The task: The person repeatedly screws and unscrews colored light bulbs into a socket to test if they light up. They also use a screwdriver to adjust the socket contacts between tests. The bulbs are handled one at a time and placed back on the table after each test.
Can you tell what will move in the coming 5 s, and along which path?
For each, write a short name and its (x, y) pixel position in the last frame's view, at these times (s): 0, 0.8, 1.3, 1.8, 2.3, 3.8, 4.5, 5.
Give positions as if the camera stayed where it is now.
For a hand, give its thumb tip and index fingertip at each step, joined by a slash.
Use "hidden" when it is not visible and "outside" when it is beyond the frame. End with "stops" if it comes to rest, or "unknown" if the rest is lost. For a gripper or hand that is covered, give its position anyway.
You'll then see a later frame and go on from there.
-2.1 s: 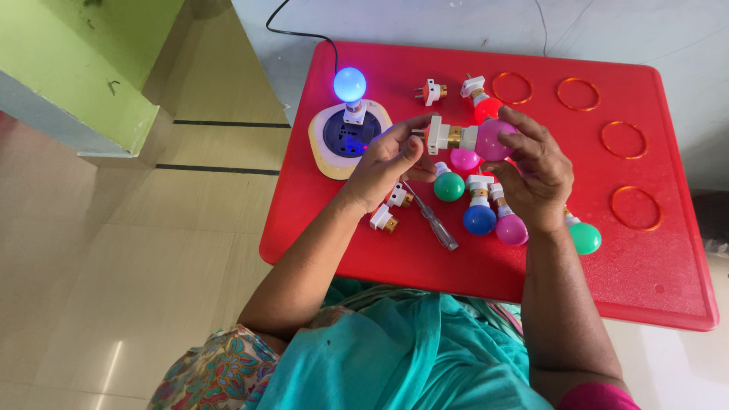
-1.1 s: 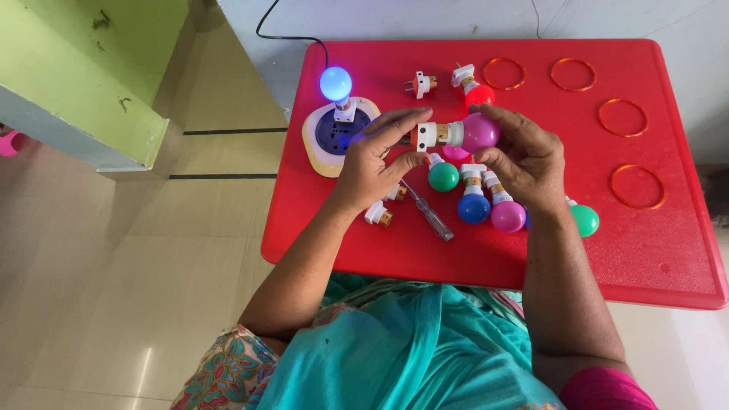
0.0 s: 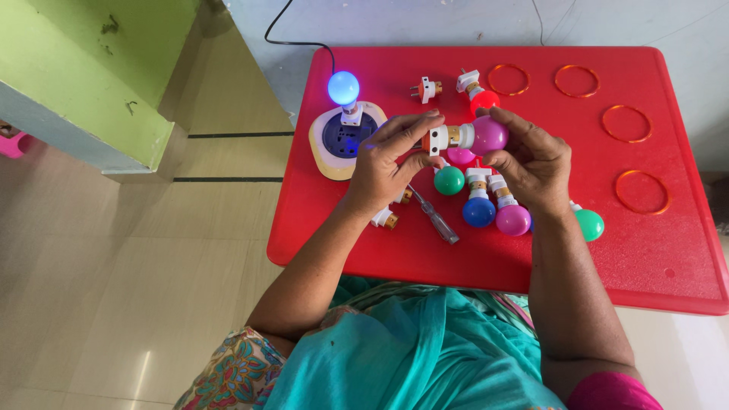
pink light bulb: (485, 136) (483, 136) (558, 100) (525, 110) (505, 124) (482, 137) (478, 141) (472, 131)
white plug-in bulb socket: (440, 139) (435, 139) (412, 134) (419, 135) (425, 134) (432, 141) (429, 145) (428, 145)
left hand: (440, 157)/(441, 115) (438, 160)/(436, 115) (414, 153)/(408, 114) (422, 153)/(418, 115) (429, 154)/(423, 114) (430, 158)/(428, 115) (426, 163)/(426, 124) (413, 141)/(422, 136)
right hand: (486, 157)/(496, 113) (484, 161)/(494, 115) (564, 120)/(585, 78) (525, 135)/(552, 86) (514, 150)/(532, 98) (484, 161)/(496, 118) (480, 163)/(492, 122) (488, 168)/(503, 105)

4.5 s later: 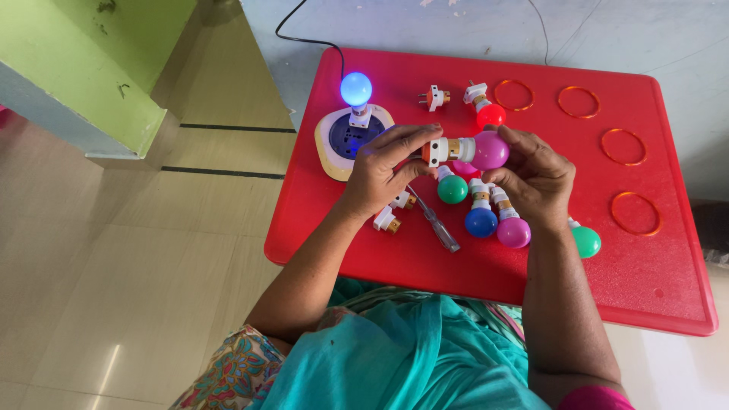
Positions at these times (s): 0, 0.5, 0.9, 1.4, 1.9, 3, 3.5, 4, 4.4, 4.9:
pink light bulb: (486, 150) (480, 140) (492, 144) (497, 144) (490, 147) (491, 144) (491, 146) (541, 120) (530, 122) (531, 129)
white plug-in bulb socket: (440, 150) (435, 150) (445, 149) (453, 152) (444, 152) (449, 150) (444, 149) (403, 134) (401, 138) (404, 141)
left hand: (435, 168)/(439, 130) (423, 146)/(429, 142) (442, 180)/(433, 123) (458, 178)/(455, 127) (440, 151)/(443, 136) (448, 168)/(451, 128) (442, 169)/(445, 130) (398, 145)/(401, 117) (391, 144)/(407, 120) (394, 146)/(408, 120)
right hand: (487, 172)/(501, 132) (496, 177)/(514, 117) (493, 167)/(509, 126) (498, 165)/(516, 124) (502, 162)/(504, 123) (491, 168)/(505, 122) (491, 168)/(506, 124) (544, 134)/(565, 98) (534, 139)/(553, 101) (531, 144)/(553, 105)

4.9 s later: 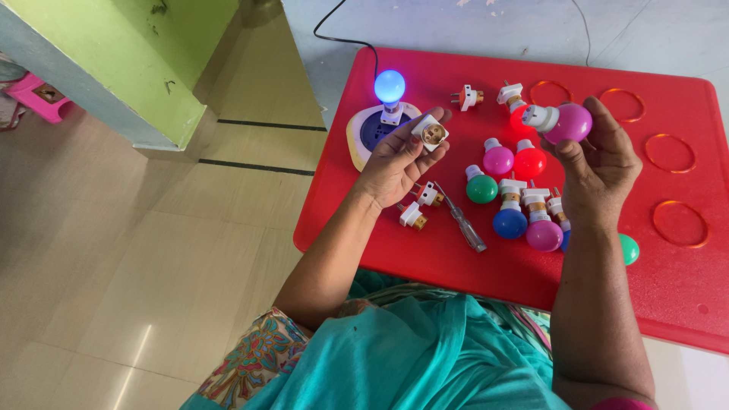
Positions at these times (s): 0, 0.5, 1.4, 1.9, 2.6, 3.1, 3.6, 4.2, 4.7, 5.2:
pink light bulb: (564, 123) (477, 144) (455, 146) stops
white plug-in bulb socket: (431, 133) (408, 125) (411, 134) (414, 139) (420, 136) (426, 138) (429, 141) (436, 143) stops
clear-handled tester screwdriver: (462, 222) (462, 222) (462, 222) (458, 214) (567, 119) (510, 159) (493, 165) (481, 181) (487, 184) (492, 181)
left hand: (421, 138)/(436, 113) (391, 132)/(411, 108) (390, 134)/(418, 112) (393, 141)/(420, 119) (402, 134)/(428, 113) (407, 136)/(431, 121) (412, 138)/(434, 126) (418, 138)/(443, 125) stops
right hand: (563, 139)/(589, 99) (473, 163)/(472, 128) (470, 160)/(470, 141) (458, 227)/(466, 219) (560, 130)/(586, 117) (519, 172)/(534, 155) (491, 175)/(508, 156) (467, 180)/(494, 170) (471, 194)/(500, 176) (472, 187)/(502, 168)

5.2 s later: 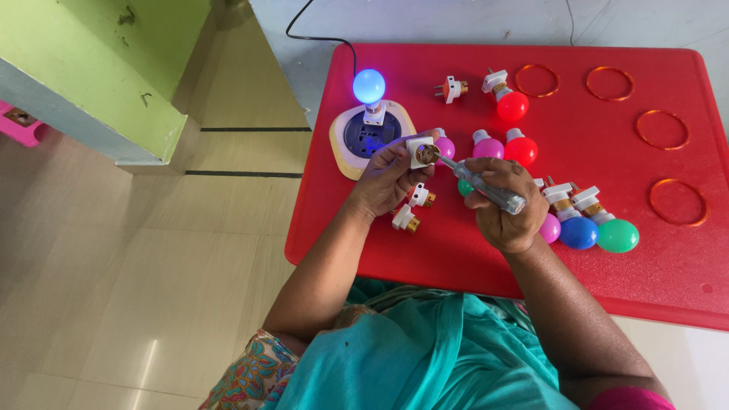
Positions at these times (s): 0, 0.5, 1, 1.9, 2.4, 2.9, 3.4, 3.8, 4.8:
clear-handled tester screwdriver: (481, 186) (483, 183) (486, 187) (487, 183) (485, 186) (516, 180) (490, 182) stops
right hand: (459, 196)/(488, 174) (461, 198)/(498, 175) (471, 206)/(503, 177) (468, 200)/(508, 177) (462, 205)/(518, 180) (507, 203)/(541, 175) (472, 202)/(513, 176) stops

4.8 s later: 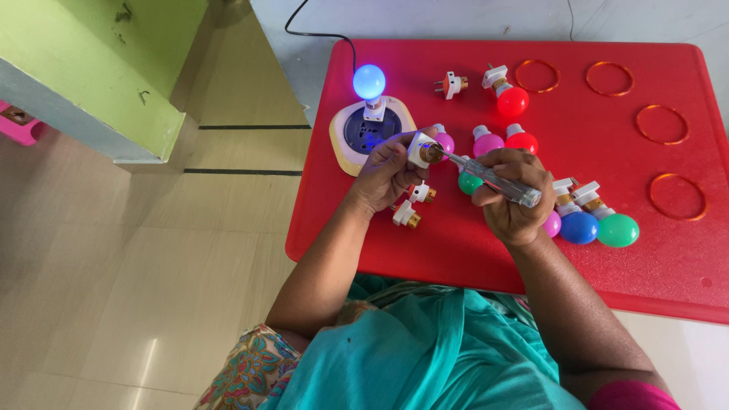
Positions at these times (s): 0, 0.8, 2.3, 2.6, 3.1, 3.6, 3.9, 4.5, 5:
white plug-in bulb socket: (426, 151) (426, 151) (395, 137) (398, 138) (406, 142) (413, 145) (414, 146) (419, 147) (429, 143)
clear-handled tester screwdriver: (492, 178) (492, 181) (461, 218) (453, 215) (455, 224) stops
green light bulb: (469, 182) (469, 182) (469, 182) (469, 182) (467, 182) (504, 141) (569, 86) (549, 112) (539, 123)
left hand: (398, 145)/(428, 132) (399, 144)/(430, 131) (371, 140)/(394, 115) (372, 141)/(398, 116) (382, 143)/(412, 119) (388, 146)/(418, 122) (389, 146)/(420, 125) (393, 143)/(425, 126) (400, 139)/(434, 122)
right hand: (470, 200)/(514, 171) (473, 201)/(507, 173) (461, 228)/(469, 234) (450, 226)/(460, 227) (462, 196)/(471, 164) (506, 157)/(516, 124) (583, 103)/(600, 69) (572, 115)/(569, 92) (566, 137)/(549, 106)

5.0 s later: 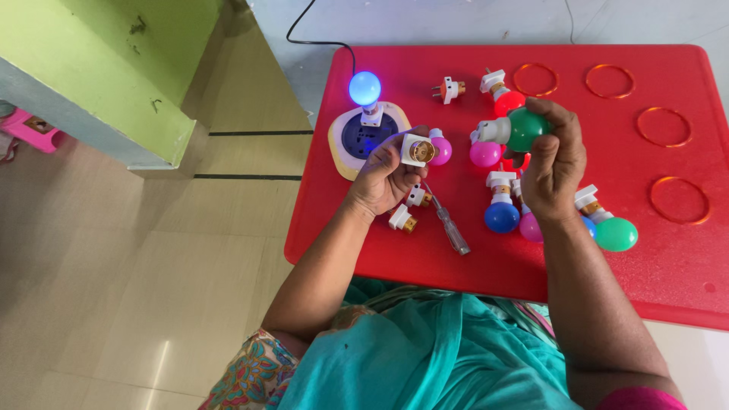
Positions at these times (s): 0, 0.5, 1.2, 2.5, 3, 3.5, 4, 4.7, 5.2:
white plug-in bulb socket: (418, 150) (438, 134) (442, 138) (444, 146) (445, 150) (443, 148) (443, 147) (444, 149) (451, 147)
green light bulb: (518, 130) (512, 127) (500, 137) (492, 145) (491, 149) (491, 147) (490, 146) (490, 146) (502, 141)
left hand: (389, 147)/(423, 130) (422, 131)/(437, 113) (442, 162)/(439, 119) (441, 167)/(439, 128) (441, 171)/(440, 132) (439, 167)/(436, 129) (440, 170)/(436, 130) (440, 168)/(436, 133) (449, 186)/(435, 108)
right hand: (549, 142)/(533, 112) (515, 144)/(539, 106) (502, 159)/(515, 133) (491, 169)/(507, 123) (493, 173)/(504, 126) (493, 171)/(505, 123) (494, 169)/(505, 121) (492, 169)/(506, 119) (499, 163)/(512, 127)

